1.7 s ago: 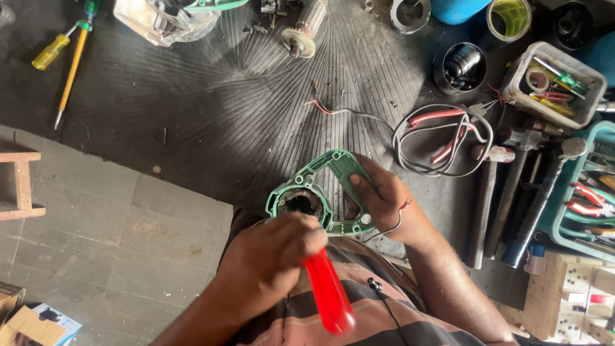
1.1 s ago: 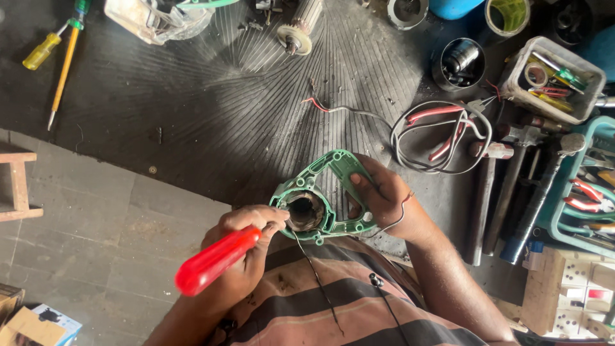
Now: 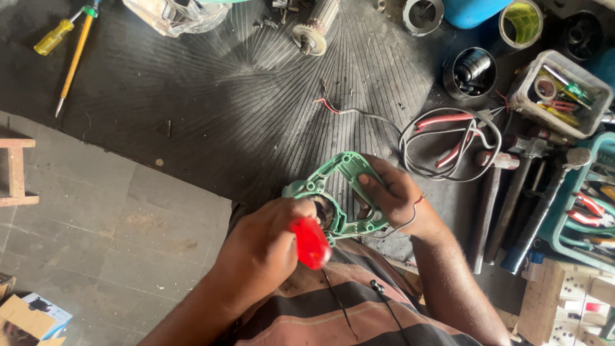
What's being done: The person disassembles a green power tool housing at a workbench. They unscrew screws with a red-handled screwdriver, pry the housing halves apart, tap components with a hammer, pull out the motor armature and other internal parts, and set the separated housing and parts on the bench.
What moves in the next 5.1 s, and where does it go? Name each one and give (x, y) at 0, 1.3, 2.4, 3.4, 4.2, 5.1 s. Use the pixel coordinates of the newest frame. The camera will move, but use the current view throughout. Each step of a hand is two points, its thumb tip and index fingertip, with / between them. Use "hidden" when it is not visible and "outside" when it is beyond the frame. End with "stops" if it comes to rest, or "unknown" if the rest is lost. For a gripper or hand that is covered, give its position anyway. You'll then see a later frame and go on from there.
red-handled screwdriver: (309, 240) (318, 244) (217, 269) (241, 314) (302, 262) (299, 254)
green motor housing with handle: (338, 197) (329, 193) (322, 196) (327, 213) (323, 217) (332, 210)
left hand: (310, 233)/(310, 212) (305, 230)/(312, 210) (268, 252)/(239, 260) (289, 293)/(259, 297) outside/(348, 340) outside/(321, 343)
right hand: (361, 180)/(348, 162) (354, 181)/(345, 185) (354, 177)/(346, 180) (366, 193)/(356, 193) (360, 196)/(354, 200) (372, 186)/(364, 190)

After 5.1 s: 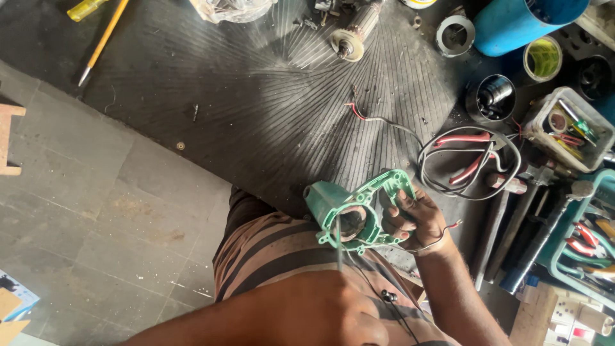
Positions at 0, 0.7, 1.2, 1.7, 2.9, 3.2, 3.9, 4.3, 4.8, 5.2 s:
red-handled screwdriver: (339, 250) (335, 249) (339, 244) (328, 258) (328, 338) (312, 299) (336, 234) (341, 226) (406, 329) (365, 274)
green motor housing with handle: (359, 211) (358, 215) (358, 215) (346, 218) (359, 220) (362, 216) (367, 197) (369, 196) (377, 194) (374, 193)
left hand: outside/(357, 340) (349, 339)/(357, 329) (343, 345)/(348, 330) outside/(365, 335) (376, 332)/(347, 328) (363, 290)/(318, 291) (306, 335)/(260, 323) (313, 317)/(267, 313) outside/(500, 339) (426, 309)/(435, 282)
right hand: (403, 192)/(394, 196) (399, 196)/(389, 194) (400, 197)/(387, 195) (383, 201)/(374, 199) (393, 201)/(379, 196) (395, 198)/(384, 201) (398, 180)/(391, 180) (399, 180)/(390, 176) (395, 180)/(382, 170) (398, 174)/(388, 170)

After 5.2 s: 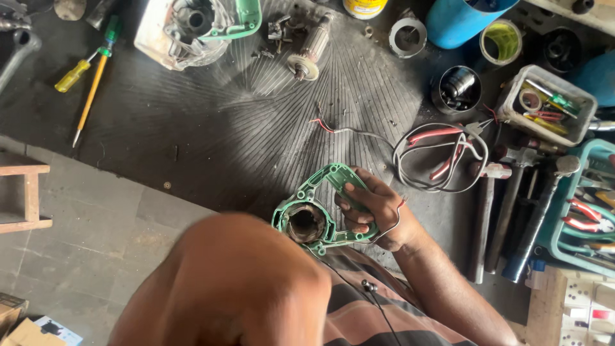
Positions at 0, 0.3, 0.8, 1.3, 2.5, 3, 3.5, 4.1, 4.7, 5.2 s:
red-handled screwdriver: (210, 308) (196, 285) (224, 314) (282, 294) (261, 248) (281, 247) (278, 245) (306, 232) (326, 213) (342, 235)
green motor housing with handle: (325, 210) (325, 205) (324, 211) (334, 223) (292, 253) (272, 253) (293, 239) (315, 225) (315, 221) (318, 213)
left hand: (291, 327)/(297, 303) (244, 308)/(233, 281) outside/(277, 319) (268, 301)/(282, 276) (242, 266)/(244, 257) (257, 278)/(249, 252) (258, 258)/(262, 242) (285, 231)/(271, 227) (317, 249)/(320, 237) (314, 250)/(323, 239)
right hand: (351, 185)/(343, 183) (351, 182)/(343, 178) (349, 190)/(343, 187) (373, 179)/(343, 189) (299, 289)/(301, 279) (241, 271)/(253, 257) (251, 271)/(240, 267) (265, 280)/(262, 265) (324, 244)/(317, 237) (324, 261)/(326, 255)

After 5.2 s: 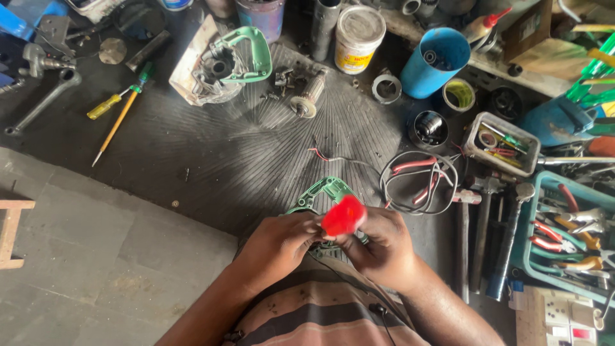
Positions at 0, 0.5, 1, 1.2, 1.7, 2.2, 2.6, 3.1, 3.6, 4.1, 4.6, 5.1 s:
red-handled screwdriver: (342, 218) (351, 237) (369, 276) (384, 309) (341, 240) (366, 250) (382, 257) (409, 295) (383, 313) (379, 278) (356, 261) (348, 277)
green motor housing with handle: (322, 205) (322, 220) (322, 224) (325, 219) (326, 231) (336, 208) (361, 205) (367, 214) (376, 223) (336, 205) (341, 207) (335, 209)
left hand: (318, 239)/(326, 226) (323, 269)/(326, 193) (318, 268)/(326, 208) (328, 265)/(332, 215) (323, 264)/(321, 227) (322, 260)/(338, 217) (325, 247)/(346, 209) (325, 253)/(350, 215) (331, 256)/(358, 232) (335, 256)/(335, 246) (330, 249)/(337, 238) (328, 256)/(335, 241)
right hand: (329, 234)/(331, 228) (400, 282)/(369, 264) (377, 284)/(351, 313) (404, 311)/(356, 318) (385, 238)/(344, 240) (465, 250)/(406, 266) (399, 288)/(386, 262) (403, 318)/(379, 272) outside/(359, 288) (412, 299)/(361, 241) (342, 264)/(337, 241) (346, 257)/(348, 246)

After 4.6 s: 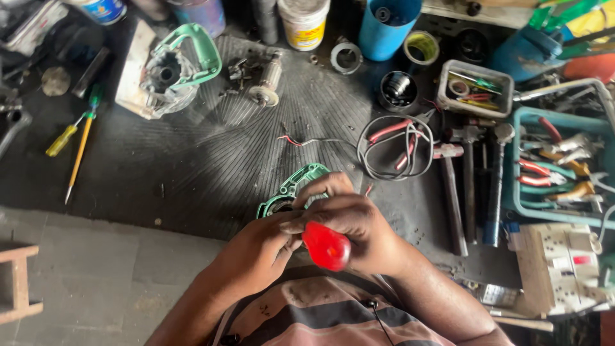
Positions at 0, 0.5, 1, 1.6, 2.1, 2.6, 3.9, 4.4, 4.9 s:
red-handled screwdriver: (325, 245) (319, 263) (321, 236) (333, 254) (395, 179) (400, 153) (241, 239) (232, 219) (134, 164)
green motor housing with handle: (296, 195) (290, 198) (296, 200) (299, 198) (305, 204) (295, 207) (292, 205) (295, 200) (269, 209)
left hand: (301, 238)/(305, 225) (300, 245)/(304, 229) (301, 231)/(298, 224) (298, 230)/(293, 221) (296, 232)/(296, 221) (248, 200)/(251, 189) (261, 232)/(257, 216) (259, 220)/(254, 212) (196, 202)/(202, 206)
right hand: (307, 253)/(296, 231) (309, 244)/(308, 234) (311, 249)/(302, 231) (310, 248)/(302, 231) (347, 211)/(342, 200) (343, 194)/(344, 177) (256, 235)/(251, 216) (249, 240)/(237, 214) (261, 214)/(265, 201)

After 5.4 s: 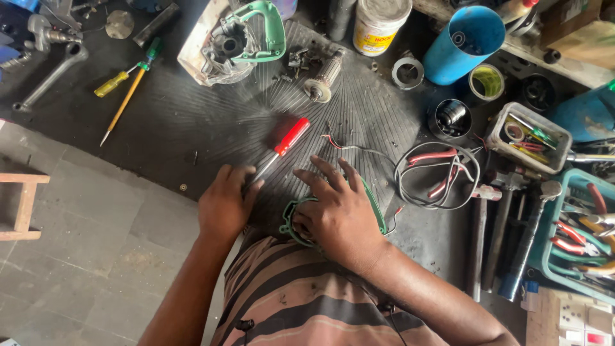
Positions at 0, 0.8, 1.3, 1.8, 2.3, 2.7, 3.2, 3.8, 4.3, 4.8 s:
red-handled screwdriver: (277, 154) (279, 154) (276, 158) (184, 165) (248, 190) (253, 189) (255, 188) (223, 174) (239, 114) (273, 152)
green motor housing with handle: (322, 213) (328, 208) (330, 213) (329, 212) (336, 210) (340, 212) (337, 210) stops
left hand: (259, 182)/(249, 172) (287, 201)/(289, 193) (261, 183)/(252, 179) (255, 193)/(255, 187) (297, 206)/(288, 201) (298, 212)/(301, 192) (309, 207)/(299, 183) (293, 197)/(281, 184) (243, 162)/(236, 165) (261, 171)/(254, 165)
right hand: (300, 222)/(304, 212) (299, 217)/(304, 205) (306, 219)/(305, 210) (320, 200)/(315, 190) (312, 220)/(309, 205) (312, 221)/(309, 201) (310, 217)/(308, 202) (310, 217)/(307, 203) (306, 216)/(310, 205) (304, 213)/(310, 209)

